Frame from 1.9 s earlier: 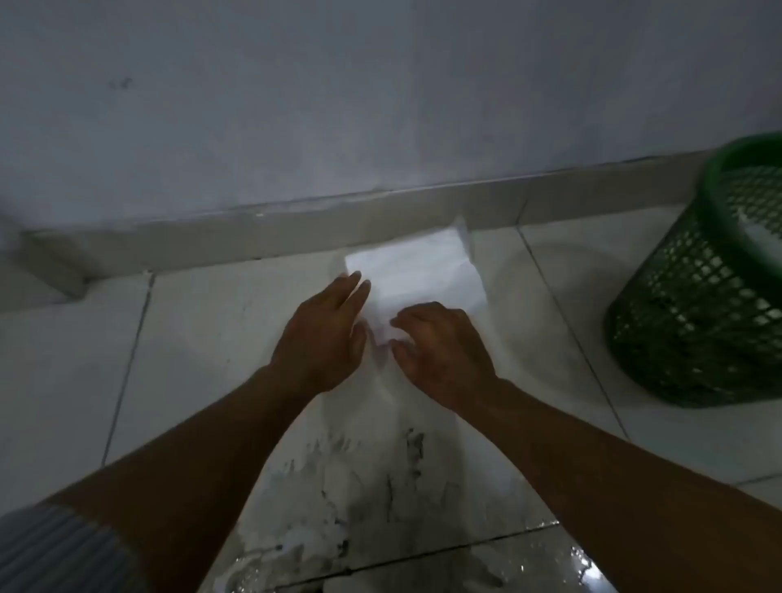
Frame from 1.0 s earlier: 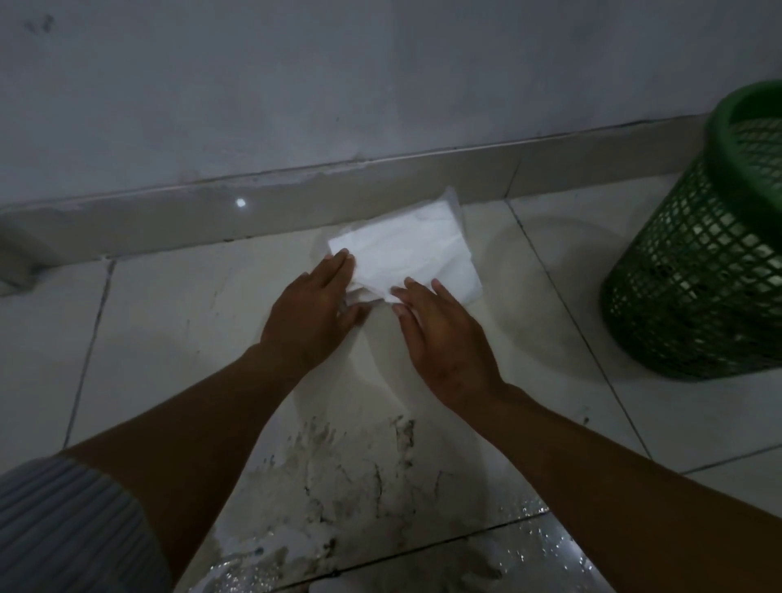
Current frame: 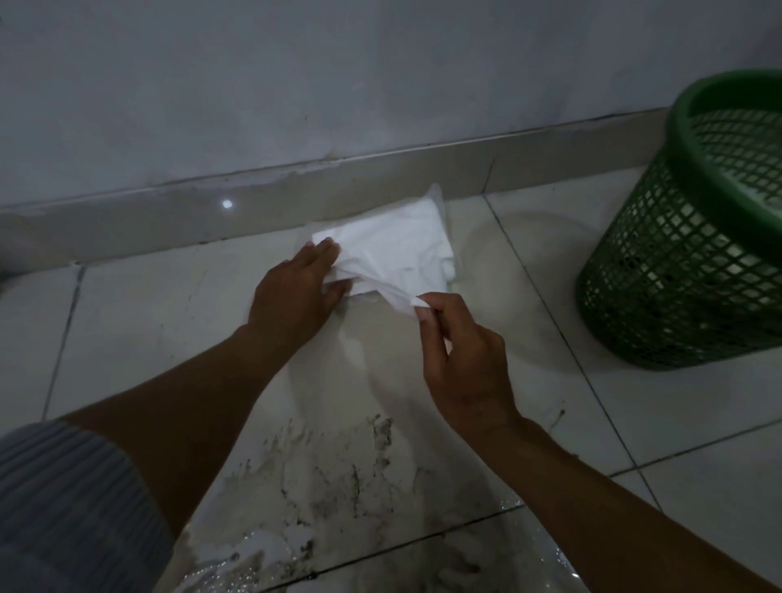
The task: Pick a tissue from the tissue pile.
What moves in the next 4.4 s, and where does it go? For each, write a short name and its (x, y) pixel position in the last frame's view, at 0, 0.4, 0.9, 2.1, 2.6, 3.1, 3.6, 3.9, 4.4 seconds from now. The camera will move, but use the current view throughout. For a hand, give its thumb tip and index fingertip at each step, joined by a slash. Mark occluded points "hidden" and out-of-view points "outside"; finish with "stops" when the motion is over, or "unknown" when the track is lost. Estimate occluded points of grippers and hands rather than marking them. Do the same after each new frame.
white tissue: (389, 259) (420, 265) (335, 249) outside outside outside outside outside outside
left hand: (344, 283)/(334, 245) (348, 283)/(352, 257) (291, 287)/(278, 243) outside outside/(39, 558) outside/(45, 553) (128, 555)/(123, 500) (235, 424)/(232, 388) (328, 288)/(311, 248)
right hand: (427, 307)/(421, 302) (469, 267)/(457, 287) (390, 222)/(380, 258) outside/(66, 570) outside/(97, 525) outside/(93, 528) (181, 505)/(176, 473) (295, 390)/(288, 365) (353, 292)/(344, 261)

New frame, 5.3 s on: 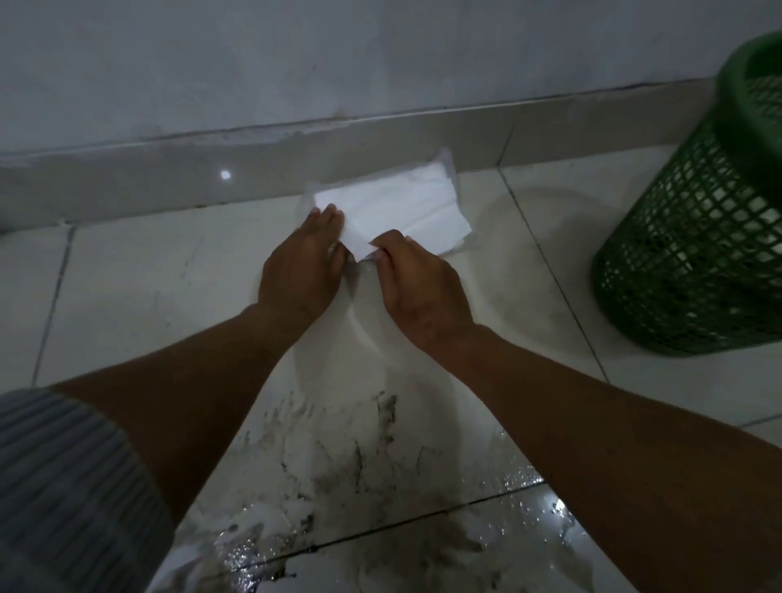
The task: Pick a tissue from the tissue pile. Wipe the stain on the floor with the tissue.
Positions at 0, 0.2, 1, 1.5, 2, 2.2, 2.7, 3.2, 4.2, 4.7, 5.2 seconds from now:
white tissue: (28, 570) (28, 570) (28, 570) (28, 570) (28, 570) (28, 570) (28, 570) outside (49, 592) (94, 564) outside
white tissue: (397, 214) (401, 220) (430, 237) (421, 217) (452, 190) (421, 219) (206, 419) (187, 532) (242, 487) (212, 506) (186, 499)
left hand: (338, 245)/(334, 207) (342, 239)/(339, 200) (333, 249)/(349, 197) (370, 255)/(361, 217) (368, 256)/(357, 212) (318, 272)/(309, 234) (204, 447)/(175, 411) (176, 563)/(152, 524) (183, 541)/(173, 473) (94, 592)/(70, 524) outside
right hand: (380, 246)/(377, 245) (400, 252)/(396, 254) (513, 253)/(498, 255) (494, 203)/(476, 219) (550, 171)/(536, 198) (424, 245)/(424, 262) (234, 504)/(235, 504) outside/(254, 584) (207, 532)/(214, 451) (179, 584)/(198, 471) (142, 558)/(174, 460)

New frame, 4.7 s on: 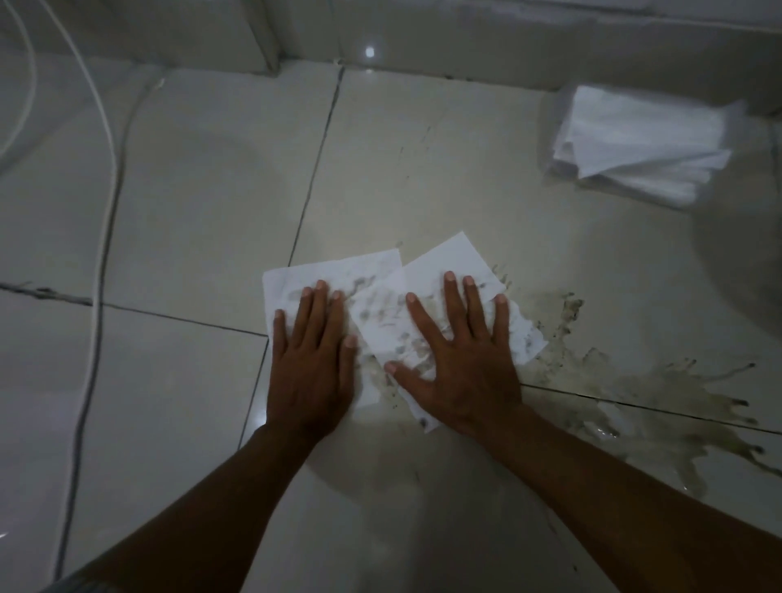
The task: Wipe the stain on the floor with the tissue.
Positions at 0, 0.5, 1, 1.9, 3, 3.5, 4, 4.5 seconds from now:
white tissue: (342, 324) (324, 335) (304, 350) (311, 338) (349, 247) (368, 201) (369, 156) (412, 108)
white tissue: (440, 318) (424, 306) (357, 311) (354, 317) (390, 244) (412, 203) (412, 153) (449, 113)
left hand: (348, 339)/(333, 293) (273, 345)/(259, 304) (266, 344)/(253, 302) (261, 343)/(249, 303) (309, 298)/(299, 264) (342, 179)/(335, 146) (349, 177)/(339, 143) (348, 177)/(341, 145)
right hand: (396, 359)/(419, 294) (375, 333)/(402, 280) (336, 355)/(335, 313) (341, 368)/(327, 326) (354, 280)/(366, 237) (374, 233)/(383, 194) (386, 188)/(385, 158) (417, 138)/(425, 105)

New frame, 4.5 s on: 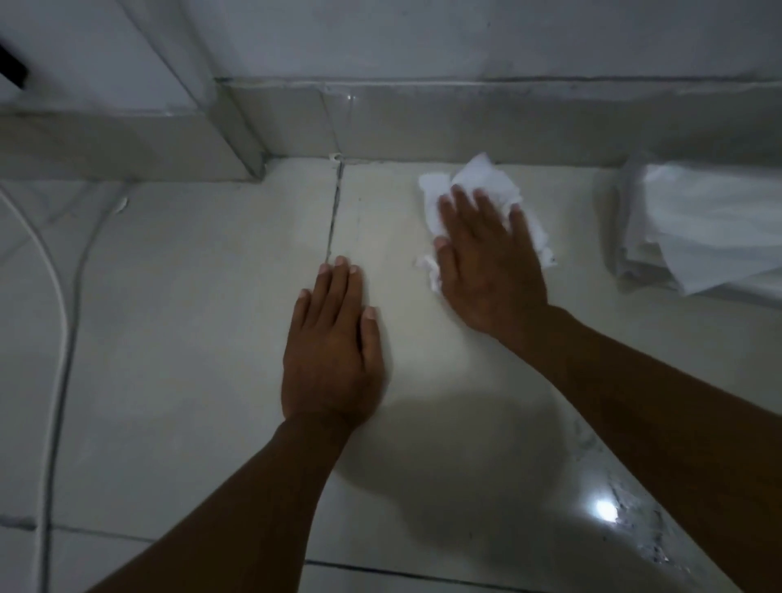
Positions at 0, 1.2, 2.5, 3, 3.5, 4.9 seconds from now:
white tissue: (434, 208) (366, 228) (426, 382) (418, 458) hidden hidden
white tissue: (483, 210) (419, 223) (487, 380) (478, 458) (380, 574) outside
left hand: (365, 311)/(351, 266) (358, 311)/(342, 269) (401, 454)/(386, 390) outside/(358, 538) outside outside/(382, 582)
right hand: (445, 245)/(449, 200) (397, 262)/(380, 223) (465, 431)/(446, 373) (438, 512)/(434, 442) outside/(340, 581) outside

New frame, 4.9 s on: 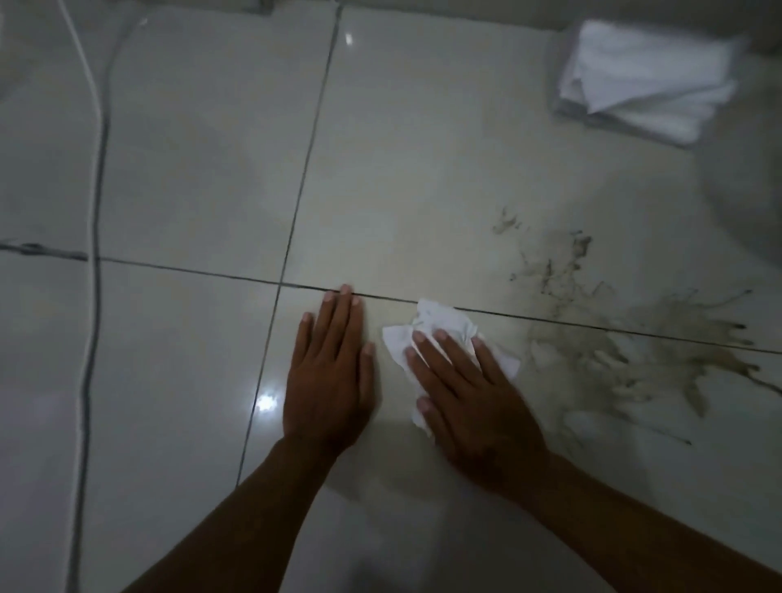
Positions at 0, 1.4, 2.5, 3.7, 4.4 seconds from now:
white tissue: (442, 342) (432, 259) (412, 216) (391, 240) (407, 160)
left hand: (366, 346)/(354, 299) (357, 305)/(352, 269) (429, 242)/(430, 213) (378, 193)/(372, 157) (374, 183)/(367, 147)
right hand: (427, 398)/(415, 349) (412, 302)/(406, 270) (461, 331)/(466, 290) (391, 269)/(401, 230) (397, 184)/(420, 149)

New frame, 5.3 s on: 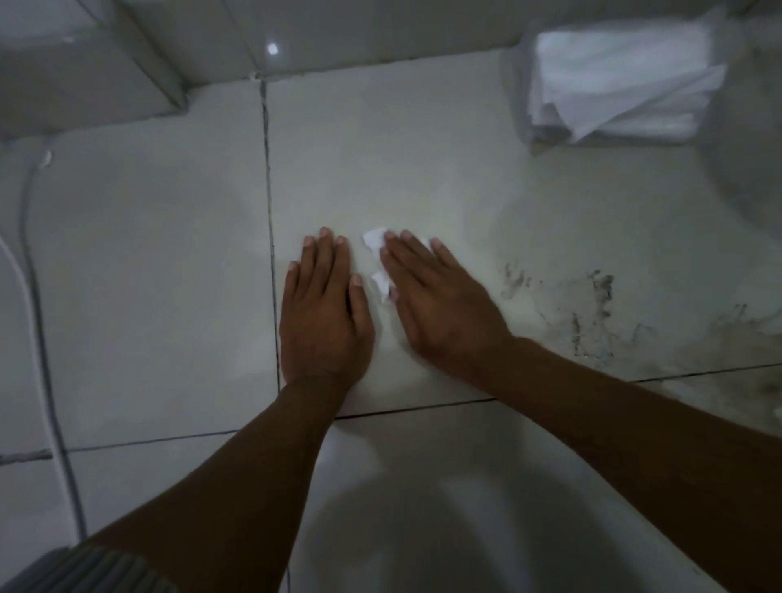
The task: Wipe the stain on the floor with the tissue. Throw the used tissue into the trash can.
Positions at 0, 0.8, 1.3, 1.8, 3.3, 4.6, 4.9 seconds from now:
white tissue: (384, 254) (404, 348) (376, 298) (442, 325) outside outside outside
left hand: (352, 279)/(333, 238) (399, 399)/(387, 343) (368, 408)/(348, 355) (373, 423)/(348, 366) outside outside (666, 58)/(658, 33)
right hand: (403, 285)/(394, 247) (444, 403)/(426, 357) (400, 344)/(389, 295) (464, 388)/(463, 338) outside outside (706, 86)/(696, 56)

